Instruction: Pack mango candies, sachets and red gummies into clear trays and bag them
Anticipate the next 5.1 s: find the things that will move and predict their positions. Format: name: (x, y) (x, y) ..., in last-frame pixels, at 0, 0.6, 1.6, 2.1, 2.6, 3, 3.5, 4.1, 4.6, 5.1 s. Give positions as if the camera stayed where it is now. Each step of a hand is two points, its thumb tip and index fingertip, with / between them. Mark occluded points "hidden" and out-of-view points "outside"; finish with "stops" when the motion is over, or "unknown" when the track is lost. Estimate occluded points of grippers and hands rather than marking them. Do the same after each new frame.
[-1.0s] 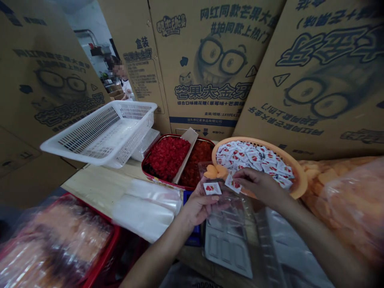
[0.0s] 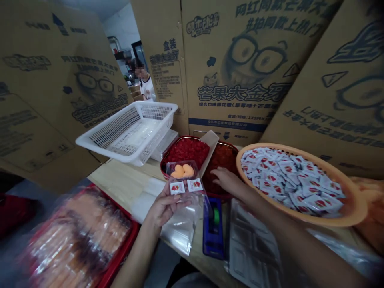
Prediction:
clear plastic compartment tray: (186, 190) (175, 184) stops
white sachet with red logo: (177, 188) (167, 184) (168, 184) (167, 184) (167, 184) (168, 184) stops
white sachet with red logo: (195, 185) (180, 180) (180, 180) (179, 179) (180, 180) (180, 180) (181, 180) stops
clear plastic tray lid: (253, 244) (253, 244) (253, 244) (253, 244) (253, 244) (253, 244) (253, 244) (253, 244) (253, 244) (245, 243)
left hand: (180, 198)/(175, 175) (170, 192)/(166, 173) (164, 184)/(168, 176) (162, 181)/(167, 175) (163, 182)/(166, 177) (163, 183)/(166, 176) (164, 183)/(167, 177) (166, 183)/(169, 178) stops
right hand: (217, 179)/(211, 177) (216, 176)/(213, 172) (181, 192)/(176, 193) (173, 194)/(166, 192) (191, 173)/(189, 171) (197, 162)/(196, 163) (213, 180)/(213, 182) (183, 199)/(182, 201) (201, 184)/(199, 186) (239, 204)/(236, 200)

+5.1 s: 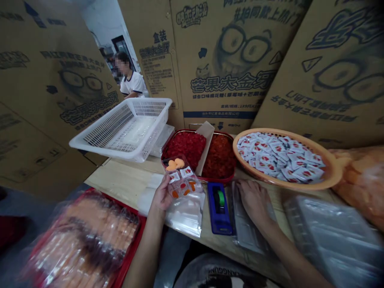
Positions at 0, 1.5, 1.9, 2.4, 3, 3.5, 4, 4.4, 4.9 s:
clear plastic compartment tray: (181, 177) (184, 182) (184, 179) (218, 177) (232, 180) (236, 167) (240, 154) (242, 145) (241, 147)
white sachet with red logo: (175, 177) (175, 179) (173, 179) (208, 168) (223, 170) (227, 157) (231, 144) (235, 134) (234, 138)
white sachet with red logo: (187, 172) hidden (188, 174) (227, 174) (243, 179) (246, 168) (248, 156) (250, 148) (248, 152)
orange-red gummy: (192, 186) (195, 191) (195, 190) (227, 195) hidden hidden hidden hidden hidden
orange-red gummy: (175, 194) hidden (174, 196) (201, 183) (213, 183) hidden hidden hidden hidden
orange-red gummy: (186, 192) (190, 196) (187, 197) (216, 196) hidden hidden hidden hidden hidden
clear plastic tray lid: (249, 218) (182, 180) (180, 176) (215, 176) (232, 180) (238, 167) (244, 153) (248, 142) (246, 145)
clear plastic bag: (177, 214) (177, 214) (177, 214) (174, 208) (177, 204) (189, 192) (205, 190) (209, 195) (208, 192)
left hand: (170, 176)/(174, 171) (177, 182)/(175, 172) (172, 182)/(173, 170) (178, 184)/(180, 180) (178, 187)/(179, 188) (182, 174)/(181, 178) (197, 182)/(193, 186) (203, 189)/(195, 189) (200, 189)/(194, 190)
right hand: (240, 186)/(237, 183) (165, 152)/(168, 153) (182, 160)/(185, 155) (222, 166)/(219, 159) (239, 168)/(234, 162) unknown

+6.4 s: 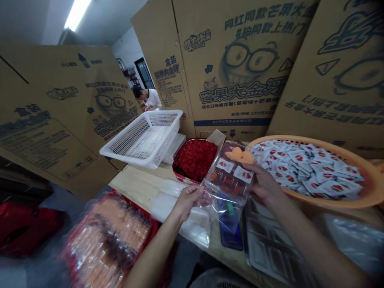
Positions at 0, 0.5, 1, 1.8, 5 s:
clear plastic compartment tray: (233, 172) (231, 174) (227, 175) (220, 191) hidden
white sachet with red logo: (225, 165) (223, 166) (217, 168) (209, 184) hidden
white sachet with red logo: (244, 174) (241, 176) (236, 175) (230, 188) hidden
clear plastic tray lid: (233, 170) (231, 173) (227, 173) (220, 189) hidden
clear plastic bag: (221, 208) (216, 210) (213, 216) (216, 228) hidden
left hand: (205, 187)/(206, 193) (204, 185)/(205, 193) (205, 182)/(210, 187) (207, 184)/(209, 181) unknown

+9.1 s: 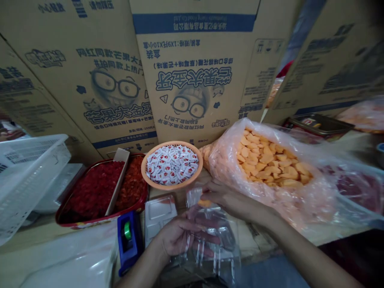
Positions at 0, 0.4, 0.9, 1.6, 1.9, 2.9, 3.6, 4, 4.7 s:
clear plastic compartment tray: (210, 230) (206, 222) (196, 223) (165, 214) (157, 212) (145, 205) (144, 203) (141, 204) (138, 204)
orange mango-shaped candy: (205, 203) (200, 193) (194, 193) (158, 191) (150, 192) (132, 188) (129, 187) (127, 188) (124, 189)
orange mango-shaped candy: hidden hidden hidden (171, 185) (164, 188) (143, 184) (140, 184) (137, 183) (134, 183)
left hand: (202, 230)/(208, 208) (197, 222)/(200, 202) (191, 223)/(194, 204) (165, 219)/(167, 202) (156, 218)/(157, 202) (138, 214)/(138, 195) (134, 217)/(136, 196) (132, 217)/(132, 191) (129, 218)/(131, 195)
right hand: (207, 200)/(198, 202) (276, 173)/(270, 174) (287, 172)/(291, 176) (173, 181)/(174, 181) (164, 186)/(163, 181) (168, 173)/(168, 168) (135, 194)/(136, 198) (167, 177)/(169, 176) (142, 191)/(142, 191)

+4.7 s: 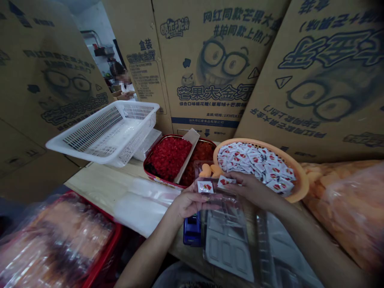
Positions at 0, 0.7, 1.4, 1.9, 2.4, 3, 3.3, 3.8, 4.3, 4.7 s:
clear plastic compartment tray: (216, 192) (190, 190) (152, 189) (155, 183) (157, 184) stops
orange mango-shaped candy: (205, 171) (181, 170) (142, 176) (145, 172) stops
orange mango-shaped candy: (217, 170) (192, 169) (151, 172) (153, 169) stops
white sachet with red logo: (205, 187) (182, 186) (144, 189) (147, 184) stops
white sachet with red logo: (226, 182) (199, 183) (158, 183) (160, 178) stops
left hand: (208, 202)/(210, 180) (184, 201)/(187, 177) (147, 200)/(146, 179) (150, 193)/(151, 176) stops
right hand: (225, 183)/(220, 182) (204, 183)/(197, 175) (175, 158)/(174, 152) (176, 153)/(177, 155) (187, 153)/(185, 153) (194, 174)/(193, 174) (194, 173)/(193, 173) (161, 194)/(162, 197) (200, 180)/(202, 175) (198, 178)/(197, 176)

